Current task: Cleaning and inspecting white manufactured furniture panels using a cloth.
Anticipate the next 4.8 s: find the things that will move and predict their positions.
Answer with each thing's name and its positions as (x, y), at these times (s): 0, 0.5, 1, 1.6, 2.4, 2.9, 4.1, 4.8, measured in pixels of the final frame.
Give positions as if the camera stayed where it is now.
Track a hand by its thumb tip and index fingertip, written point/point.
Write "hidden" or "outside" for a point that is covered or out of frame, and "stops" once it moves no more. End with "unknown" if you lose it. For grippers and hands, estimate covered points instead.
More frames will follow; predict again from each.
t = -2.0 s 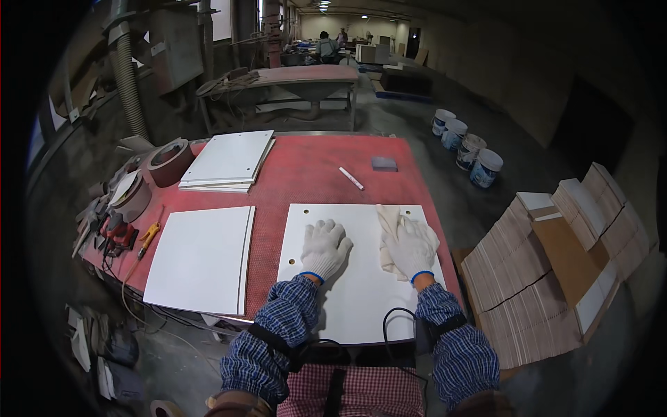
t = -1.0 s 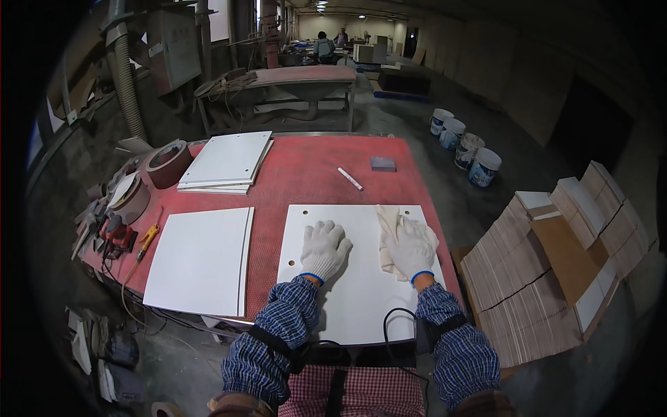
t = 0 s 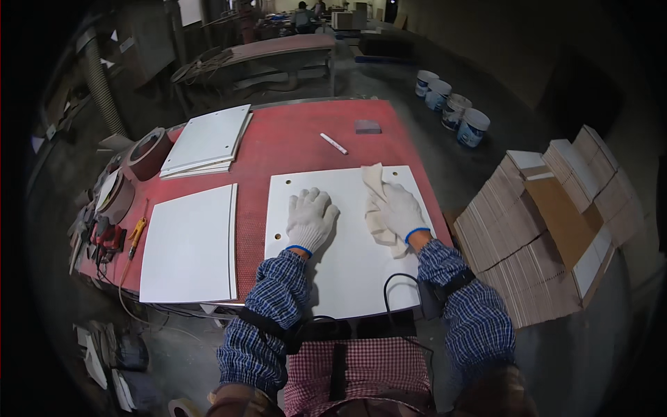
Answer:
cream wiping cloth: (379, 211) (361, 231) (359, 231) (357, 233) (359, 233) (359, 232) (371, 258) (370, 244)
left hand: (333, 209)/(325, 204) (330, 212)/(322, 207) (332, 212)/(324, 210) (331, 212)/(323, 209) (332, 213)/(324, 210) (332, 212)/(323, 209) (369, 226)/(363, 206) (361, 221)/(356, 211)
right hand: (375, 195)/(384, 190) (355, 231)/(366, 216) (358, 229)/(365, 211) (357, 229)/(365, 211) (357, 229)/(366, 209) (357, 228)/(366, 209) (368, 230)/(369, 208) (370, 225)/(375, 199)

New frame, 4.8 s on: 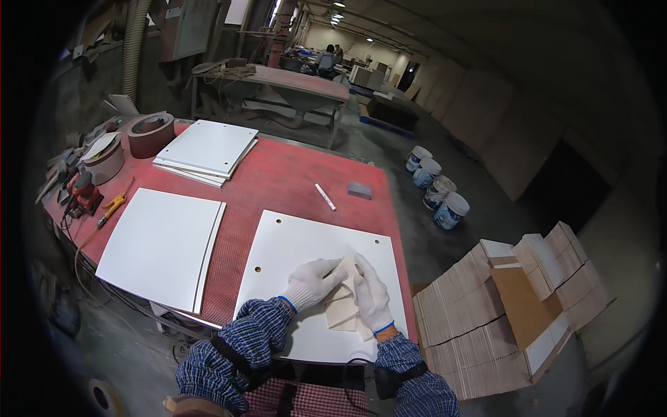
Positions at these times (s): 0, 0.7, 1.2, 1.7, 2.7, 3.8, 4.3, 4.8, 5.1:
cream wiping cloth: (346, 297) (338, 296) (348, 282) (339, 271) (344, 290) (333, 264) (368, 268) (356, 280) (347, 265)
left hand: (343, 275)/(340, 264) (332, 261)/(329, 252) (344, 273)/(333, 243) (333, 259)/(323, 231) (330, 271)/(338, 258) (314, 252)/(314, 239) (359, 298)/(367, 263) (350, 284)/(350, 273) (340, 271)/(338, 264)
right hand: (351, 280)/(360, 259) (346, 278)/(348, 272) (361, 276)/(364, 260) (371, 262)/(373, 251) (359, 273)/(364, 257) (362, 270)/(358, 254) (369, 273)/(362, 256) (365, 273)/(365, 254) (380, 270)/(400, 248)

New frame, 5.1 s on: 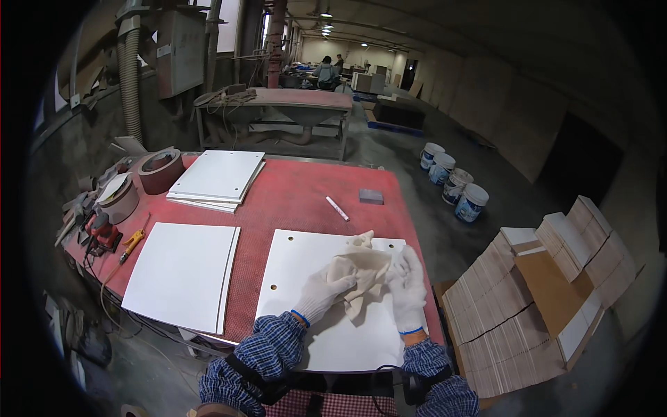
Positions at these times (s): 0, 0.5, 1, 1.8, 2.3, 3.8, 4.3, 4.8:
cream wiping cloth: (361, 273) (364, 280) (371, 274) (375, 285) (314, 322) (271, 276) (329, 348) (313, 338)
left hand: (354, 280)/(353, 273) (359, 292)/(361, 277) (361, 291)/(357, 266) (349, 296)/(345, 277) (263, 335)/(266, 324) (262, 344)/(259, 320) (220, 324)/(240, 307) (267, 317)/(260, 302)
right hand: (393, 275)/(412, 249) (385, 281)/(371, 263) (377, 285)/(366, 271) (383, 291)/(381, 273) (313, 344)/(319, 320) (277, 291)/(275, 265) (340, 363)/(334, 341) (303, 357)/(306, 328)

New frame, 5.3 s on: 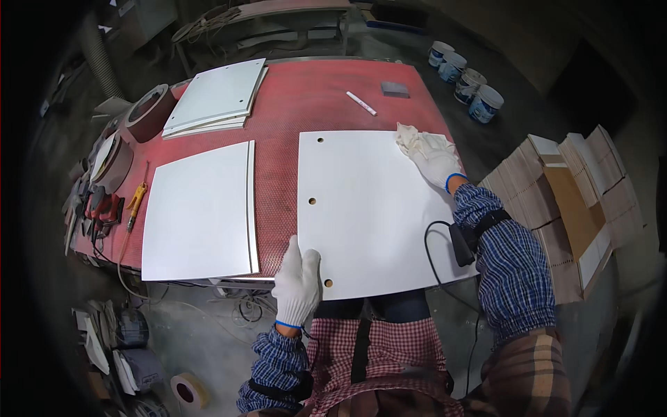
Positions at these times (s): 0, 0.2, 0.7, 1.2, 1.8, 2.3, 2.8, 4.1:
cream wiping cloth: (419, 143) (314, 142) (423, 185) (474, 267) (525, 252) (496, 155) (508, 151) (360, 155)
white drilled furniture panel: (377, 210) (377, 210) (377, 210) (391, 248) (395, 245) (395, 95) (386, 174) (372, 232)
left hand: (312, 251)/(295, 237) (310, 256)/(295, 241) (300, 247)/(290, 235) (306, 317)/(289, 291) (320, 320)/(326, 291) (276, 102)/(280, 92) (285, 185)/(285, 190) (321, 327)/(330, 320)
right hand: (412, 153)/(419, 135) (316, 158)/(320, 136) (423, 205)/(430, 178) (482, 279)/(482, 261) (528, 269)/(518, 251) (511, 143)/(500, 134) (508, 154)/(496, 144) (361, 169)/(365, 145)

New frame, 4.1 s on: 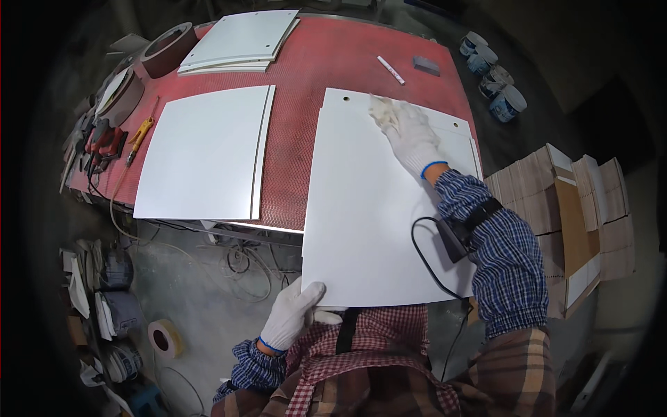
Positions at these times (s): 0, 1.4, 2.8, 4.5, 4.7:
cream wiping cloth: (392, 115) (456, 238) (482, 238) (429, 289) (432, 286)
white drilled furniture panel: (391, 193) (400, 196) (404, 194) (211, 143) (209, 139)
left hand: (321, 281)/(329, 275) (349, 270)/(362, 263) (362, 279)/(377, 267) (183, 190)/(186, 185) (182, 187)/(191, 186)
right hand: (390, 128)/(399, 107) (457, 260)/(465, 232) (481, 254)/(491, 238) (451, 285)/(436, 269) (453, 285)/(439, 266)

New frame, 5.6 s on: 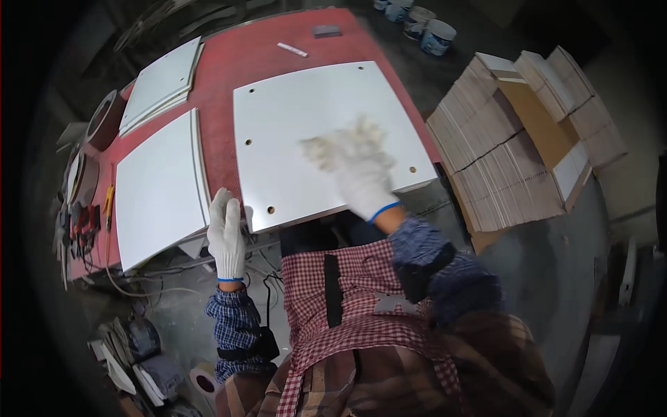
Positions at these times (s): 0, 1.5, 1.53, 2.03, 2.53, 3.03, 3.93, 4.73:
cream wiping cloth: (342, 147) (242, 98) (239, 103) (267, 243) (302, 162) (369, 162) (243, 170) (421, 185)
white drilled furniture panel: (323, 139) (323, 139) (323, 139) (323, 139) (323, 139) (323, 139) (323, 139) (327, 161)
left hand: (226, 203)/(220, 192) (253, 212)/(240, 197) (253, 210)/(240, 196) (188, 229)/(209, 201) (249, 191)/(232, 177) (248, 190)/(233, 176) (211, 208)/(221, 193) (264, 253)/(238, 226)
right hand: (341, 168)/(334, 149) (252, 107)/(247, 86) (246, 115)/(239, 94) (287, 245)/(258, 231) (309, 185)/(289, 158) (376, 176)/(363, 148) (242, 203)/(225, 179) (430, 205)/(431, 179)

